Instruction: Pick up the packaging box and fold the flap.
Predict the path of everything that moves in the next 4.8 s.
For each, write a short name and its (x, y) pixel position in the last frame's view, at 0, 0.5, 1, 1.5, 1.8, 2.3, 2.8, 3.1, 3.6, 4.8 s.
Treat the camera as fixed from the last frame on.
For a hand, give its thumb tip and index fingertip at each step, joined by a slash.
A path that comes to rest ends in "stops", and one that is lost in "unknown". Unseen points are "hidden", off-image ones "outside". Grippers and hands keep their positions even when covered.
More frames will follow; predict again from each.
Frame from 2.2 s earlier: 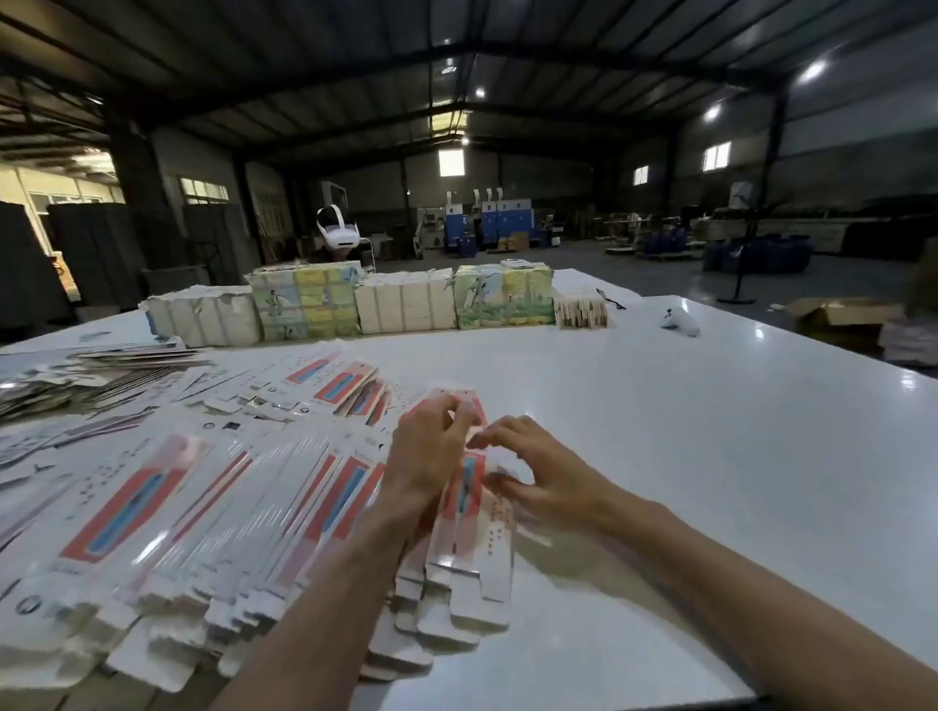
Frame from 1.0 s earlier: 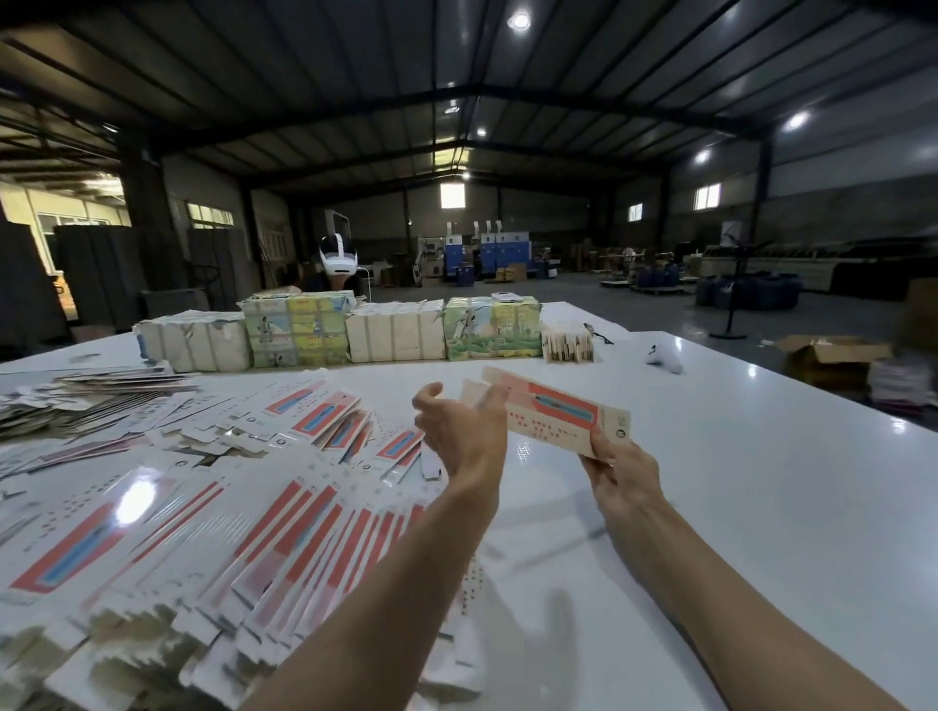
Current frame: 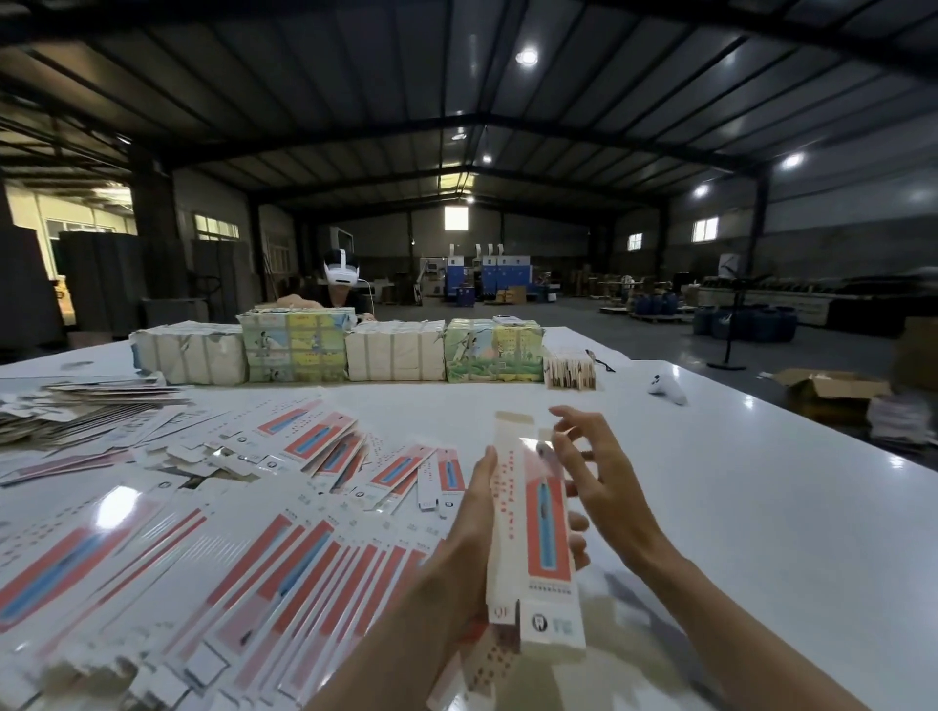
white and red toothbrush packaging box: (536, 531) (534, 537) (502, 531) (516, 541) (506, 548) (523, 569) (505, 567) (506, 586) (500, 591) (503, 567)
left hand: (497, 445)/(549, 491) (511, 452)/(562, 501) (519, 447)/(548, 506) (509, 455)/(529, 479) (516, 442)/(524, 437) (581, 520)/(531, 440) (574, 528)/(532, 450) (585, 540)/(542, 458) (583, 550)/(537, 456) (523, 459)/(543, 484)
right hand: (554, 438)/(548, 420) (535, 454)/(531, 453) (545, 445)/(538, 425) (547, 455)/(553, 433) (550, 455)/(550, 435) (550, 461)/(545, 449) (565, 443)/(559, 431) (573, 457)/(547, 449) (566, 454)/(548, 455) (551, 461)/(546, 452)

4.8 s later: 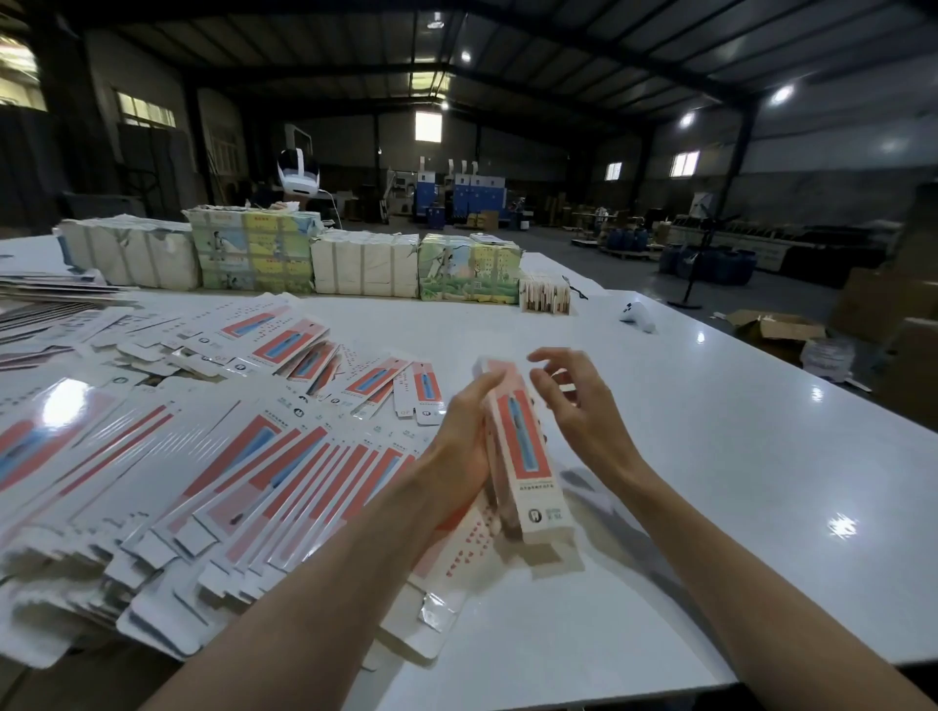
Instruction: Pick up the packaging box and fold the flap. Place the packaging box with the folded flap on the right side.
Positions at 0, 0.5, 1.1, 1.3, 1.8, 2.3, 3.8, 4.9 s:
white and red toothbrush packaging box: (519, 447) (642, 413) outside (893, 489) stops
white and red toothbrush packaging box: (457, 554) (457, 554) (457, 554) (457, 554) (458, 527) (505, 447) (514, 442) (525, 447)
left hand: (508, 368)/(525, 394) (553, 435)/(569, 429) (553, 450)/(581, 455) (541, 429)/(571, 428) (468, 392)/(495, 379) (423, 351)/(450, 338) (499, 376)/(530, 418) (508, 376)/(505, 344)
right hand: (535, 372)/(529, 363) (616, 431)/(628, 387) (855, 482)/(861, 440) (729, 428)/(733, 406) (475, 434)/(472, 439) (548, 407)/(544, 398) (542, 373)/(541, 369) (539, 380)/(541, 357)

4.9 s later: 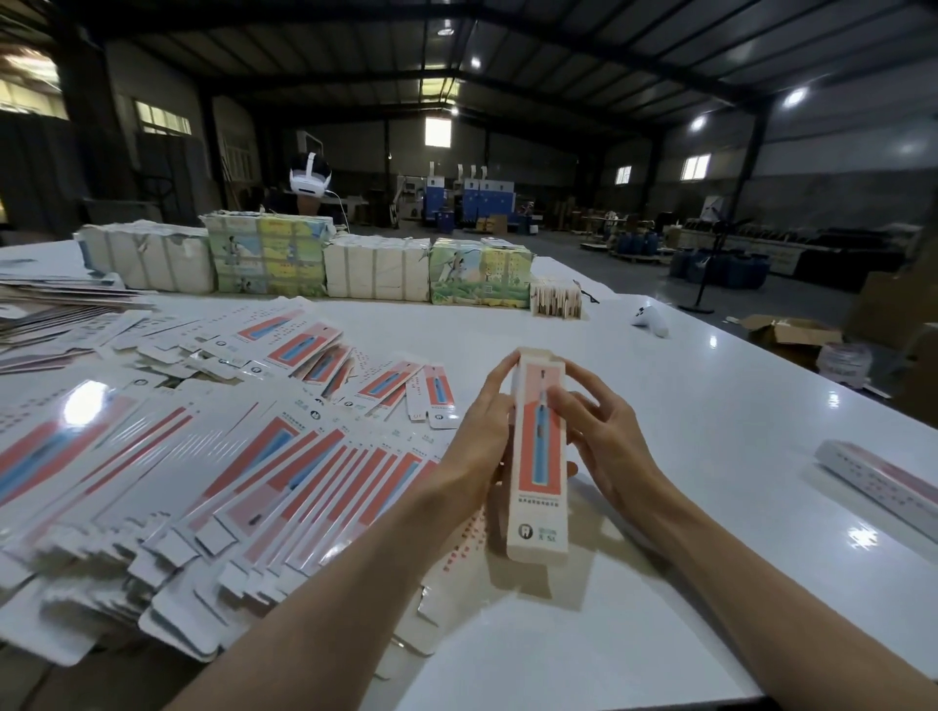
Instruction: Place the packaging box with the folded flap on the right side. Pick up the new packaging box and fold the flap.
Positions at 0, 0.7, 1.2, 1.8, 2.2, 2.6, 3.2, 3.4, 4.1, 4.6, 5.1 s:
white and red toothbrush packaging box: (539, 452) (533, 474) (532, 485) (536, 488) (533, 485) (517, 480) (547, 464) (535, 450) (905, 524) (914, 503) (914, 503)
white and red toothbrush packaging box: (457, 551) (457, 551) (457, 551) (457, 551) (457, 551) (457, 551) (457, 551) (457, 551) (457, 551) (457, 551) (467, 533)
left hand: (522, 381)/(518, 348) (568, 447)/(523, 374) (580, 466)/(547, 388) (576, 473)/(543, 382) (575, 467)/(548, 379) (564, 450)/(530, 376) (535, 393)/(542, 410) (538, 388)/(547, 405) (566, 447)/(581, 447) (547, 409)/(573, 422) (459, 366)/(484, 368)
right hand: (553, 384)/(555, 361) (543, 393)/(541, 385) (577, 395)/(559, 384) (573, 391)/(561, 390) (572, 390)/(552, 384) (549, 394)/(546, 381) (555, 398)/(549, 386) (514, 420)/(520, 396) (835, 491)/(844, 466) (717, 443)/(713, 418) (476, 445)/(486, 425)

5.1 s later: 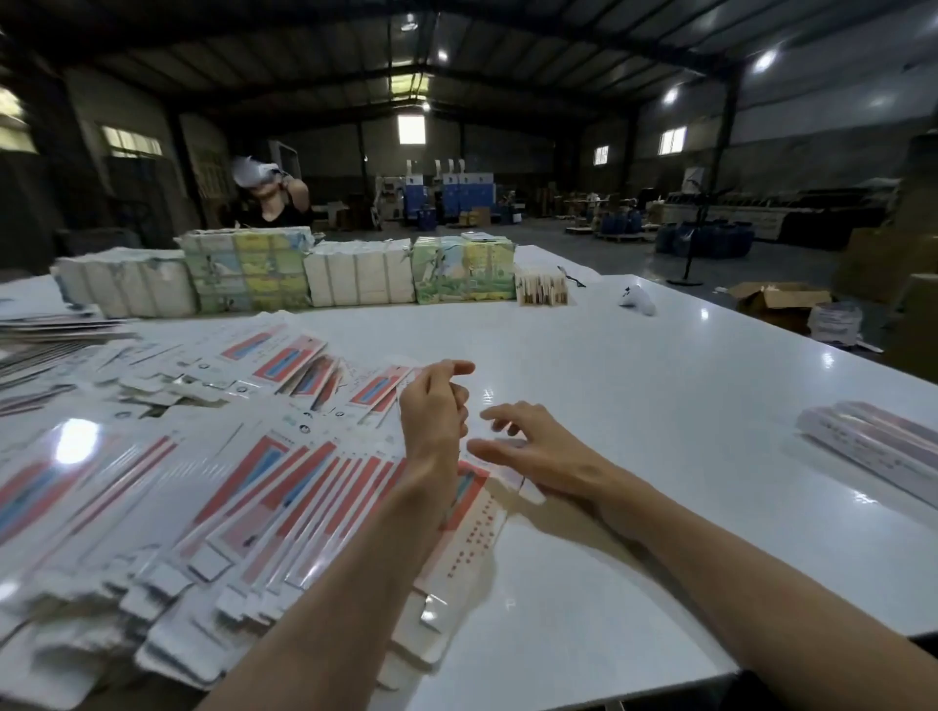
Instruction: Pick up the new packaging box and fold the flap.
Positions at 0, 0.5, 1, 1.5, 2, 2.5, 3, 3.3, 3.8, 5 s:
white and red toothbrush packaging box: (462, 535) (518, 424) (464, 384) (518, 446) (516, 459) (493, 450) (510, 447) (503, 447) (499, 458) (509, 475)
left hand: (443, 367)/(468, 367) (498, 360)/(516, 382) (470, 364)/(473, 379) (508, 380)/(530, 410) (485, 384)/(514, 425) (491, 382)/(518, 425) (479, 382)/(468, 368) (506, 367)/(496, 354) (543, 421)/(493, 366) (561, 440)/(514, 360)
right hand: (467, 444)/(478, 422) (551, 395)/(546, 380) (521, 400)/(534, 389) (536, 368)/(533, 352) (521, 378)/(520, 380) (516, 376)/(515, 361) (520, 368)/(529, 352) (519, 370)/(520, 350) (526, 368)/(515, 367) (552, 375)/(530, 377)

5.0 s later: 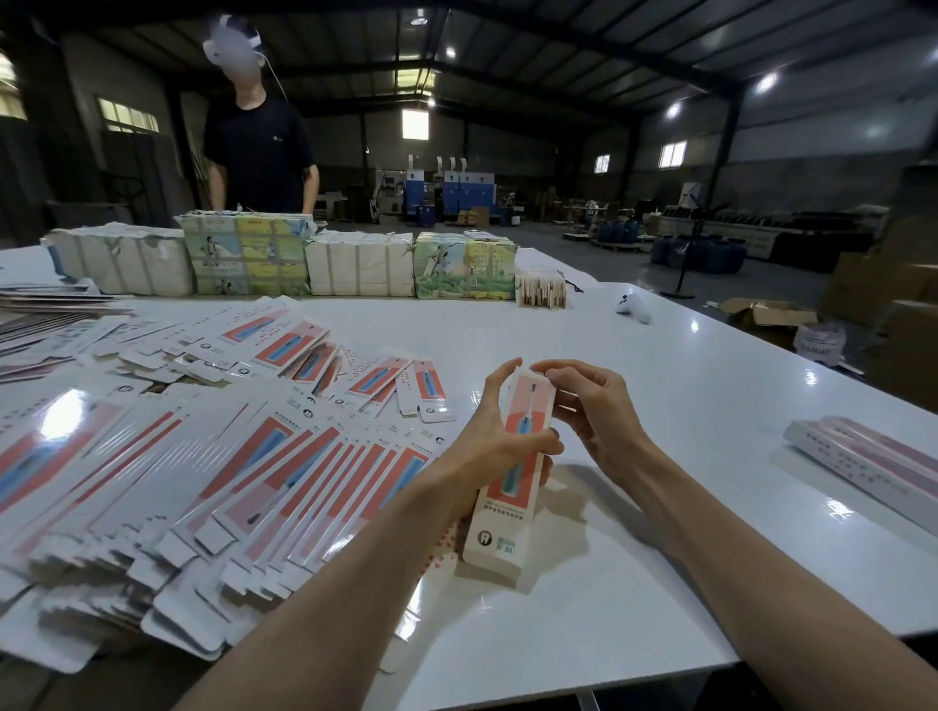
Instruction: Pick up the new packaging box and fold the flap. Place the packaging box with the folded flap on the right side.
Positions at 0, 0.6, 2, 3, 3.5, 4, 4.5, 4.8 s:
white and red toothbrush packaging box: (513, 466) (502, 458) (798, 468) (851, 472) stops
white and red toothbrush packaging box: (439, 547) (439, 547) (439, 547) (446, 531) (489, 452) (475, 383) (521, 462) (523, 469)
left hand: (560, 438)/(517, 356) (550, 420)/(506, 357) (541, 431)/(561, 427) (478, 363)/(497, 391) (467, 336)/(490, 367) (472, 360)/(473, 365) (516, 373)/(547, 424) (498, 380)/(526, 429)
right hand: (554, 374)/(533, 375) (528, 373)/(521, 360) (748, 454)/(752, 429) (473, 411)/(463, 416) (528, 401)/(525, 397) (537, 387)/(553, 382) (558, 360)/(547, 344) (532, 377)/(529, 378)

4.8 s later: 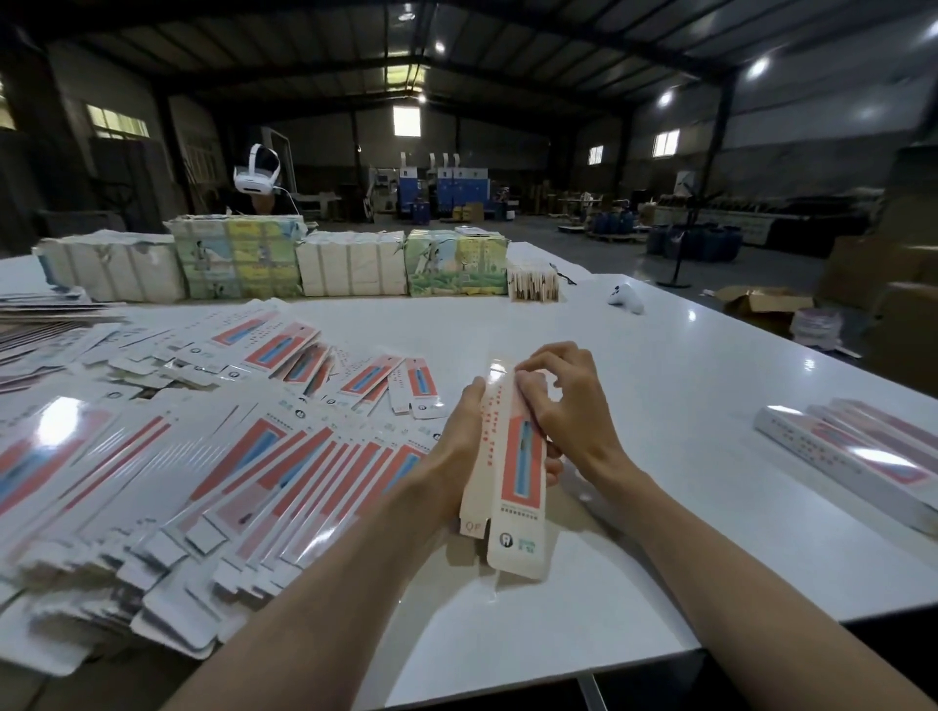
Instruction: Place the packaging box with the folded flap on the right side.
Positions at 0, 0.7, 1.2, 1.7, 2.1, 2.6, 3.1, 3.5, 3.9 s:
white and red toothbrush packaging box: (511, 462) (494, 436) (510, 440) (511, 450) (502, 455) (505, 464) stops
left hand: (485, 375)/(514, 422) (475, 360)/(519, 408) (473, 352)/(482, 341) (545, 427)/(492, 360) (538, 421)/(492, 365) (550, 432)/(512, 371) (549, 439)/(510, 368) (554, 441)/(517, 353) (550, 443)/(520, 368)
right hand: (519, 370)/(517, 372) (505, 372)/(514, 349) (516, 357)/(520, 347) (516, 368)/(511, 365) (540, 359)/(527, 358) (541, 375)/(520, 370) (540, 375)/(525, 371) (542, 377)/(523, 369) (548, 381)/(522, 371)

